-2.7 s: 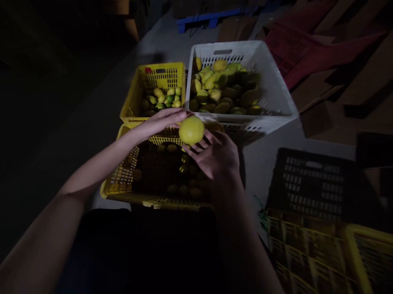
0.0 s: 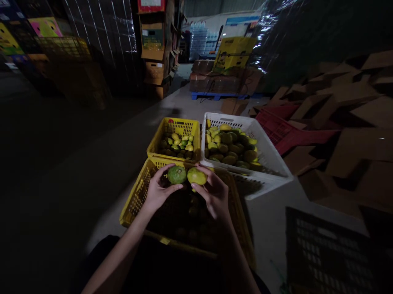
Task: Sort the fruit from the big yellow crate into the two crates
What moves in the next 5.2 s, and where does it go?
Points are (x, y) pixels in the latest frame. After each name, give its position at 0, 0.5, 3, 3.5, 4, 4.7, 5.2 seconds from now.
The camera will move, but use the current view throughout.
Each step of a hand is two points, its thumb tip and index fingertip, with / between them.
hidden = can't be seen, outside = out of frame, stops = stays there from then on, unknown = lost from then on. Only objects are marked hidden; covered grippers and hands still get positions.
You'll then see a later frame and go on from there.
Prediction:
yellow lemon: (196, 176) (195, 175) (193, 184) (194, 187) (193, 190) (191, 178) (191, 179)
dark green lemon: (177, 175) (176, 176) (170, 179) (170, 185) (170, 190) (170, 172) (168, 172)
left hand: (183, 185)/(175, 166) (182, 186)/(174, 168) (168, 171)/(173, 170) (171, 171)/(177, 178) (174, 174)/(179, 182) (164, 169)/(168, 161) (161, 167)/(168, 163)
right hand: (192, 184)/(197, 168) (192, 182)/(197, 168) (203, 170)/(193, 178) (194, 174)/(186, 179) (195, 180)/(186, 182) (191, 175)/(192, 173) (193, 173)/(191, 174)

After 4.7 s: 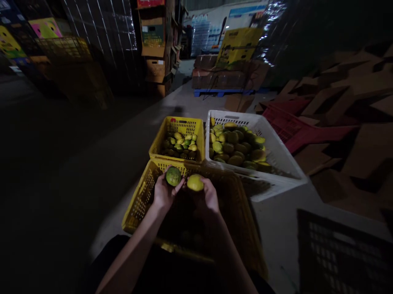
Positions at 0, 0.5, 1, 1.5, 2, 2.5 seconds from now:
yellow lemon: (195, 183) (195, 184) (175, 205) hidden hidden hidden
dark green lemon: (173, 176) (171, 175) (160, 175) (162, 181) (193, 210) hidden
left hand: (166, 173)/(170, 164) (163, 170)/(171, 166) (155, 168)/(163, 167) (159, 172)/(162, 172) (195, 195)/(196, 197) (206, 174)/(210, 174)
right hand: (195, 179)/(196, 177) (197, 177)/(194, 178) (172, 208)/(176, 199) (182, 182)/(184, 178) (206, 182)/(205, 180) (207, 180)/(204, 179)

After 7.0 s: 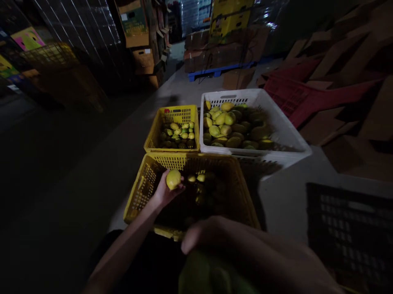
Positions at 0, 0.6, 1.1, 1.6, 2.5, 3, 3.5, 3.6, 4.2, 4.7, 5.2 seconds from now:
small yellow lemon: (174, 180) (161, 170) (167, 175) (161, 179) (167, 171) (170, 171) (170, 168) (170, 167) (165, 160) stops
green-yellow lemon: (212, 274) (192, 163) (180, 176) (175, 179) (189, 175) (191, 175) (191, 169) (189, 166) (188, 162) (187, 163) (182, 164)
left hand: (169, 169)/(177, 174) (156, 162)/(164, 165) (161, 164)/(170, 162) (158, 164)/(166, 167) (161, 165)/(169, 163) (165, 166)/(171, 163) (165, 163)/(172, 161) (164, 161)/(173, 162) (171, 167)/(158, 154) stops
right hand: (200, 268)/(183, 262) (199, 154)/(197, 156) (184, 162)/(181, 170) (177, 169)/(171, 173) (189, 170)/(191, 167) (190, 167)/(192, 172) (197, 161)/(188, 168) (197, 158)/(186, 163) (179, 167)/(192, 155) (180, 168)/(192, 155) (173, 172)/(192, 159)

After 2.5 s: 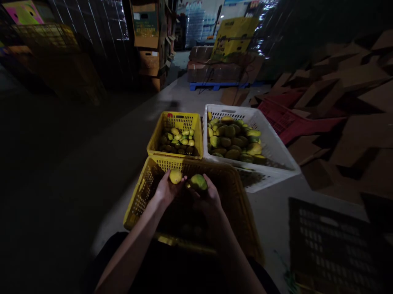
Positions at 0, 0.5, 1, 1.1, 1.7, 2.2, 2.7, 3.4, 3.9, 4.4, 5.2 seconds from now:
small yellow lemon: (176, 176) (178, 177) (179, 174) (180, 173) (180, 167) (182, 169) (181, 169) (180, 166) (179, 167) (183, 167) (184, 201)
green-yellow lemon: (198, 183) (202, 183) (204, 178) (202, 175) (204, 171) (205, 172) (201, 173) (201, 170) (197, 171) (201, 170) (208, 179)
left hand: (170, 170)/(178, 169) (173, 171)/(180, 169) (174, 168)/(182, 168) (173, 166)/(183, 168) (186, 174)/(174, 160) (187, 176)/(177, 163) (185, 175)/(175, 163) (174, 167)/(175, 165) (181, 168)/(181, 163) (179, 168)/(178, 165) (191, 210)/(188, 205)
right hand: (200, 178)/(200, 175) (202, 175)/(203, 180) (211, 171)/(200, 176) (212, 168)/(199, 172) (195, 175)/(209, 164) (196, 177)/(212, 165) (190, 180)/(212, 169) (211, 172)/(205, 169) (200, 172)/(196, 165) (210, 170)/(205, 169) (211, 175)/(206, 172)

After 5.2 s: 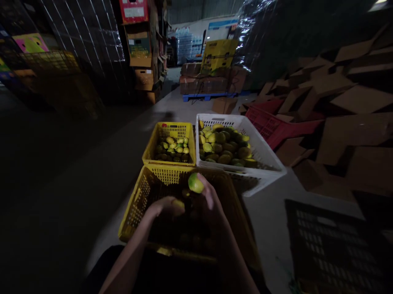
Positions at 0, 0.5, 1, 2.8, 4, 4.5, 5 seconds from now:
green-yellow lemon: (196, 183) (192, 188) (169, 195) hidden hidden hidden hidden
yellow lemon with green tinge: hidden hidden hidden (189, 188) (262, 198) (207, 183) (191, 180)
left hand: (185, 215)/(181, 211) (170, 178)/(168, 177) (163, 174)/(161, 174) (160, 199)/(156, 196) unknown
right hand: (198, 179)/(195, 177) (191, 179)/(188, 184) (178, 185)/(174, 191) (186, 189)/(190, 183) (269, 188)/(262, 186) (209, 179)/(207, 179) (192, 179)/(186, 179)

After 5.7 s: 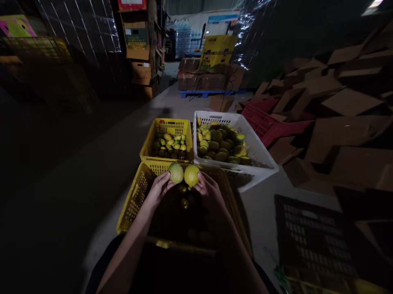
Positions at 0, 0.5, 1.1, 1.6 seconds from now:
left hand: (171, 173)/(172, 173) (179, 179)/(179, 171) (174, 176)/(173, 173) (179, 175)/(180, 171)
right hand: (199, 173)/(195, 173) (191, 177)/(190, 170) (200, 173)/(196, 171) (190, 177)/(188, 172)

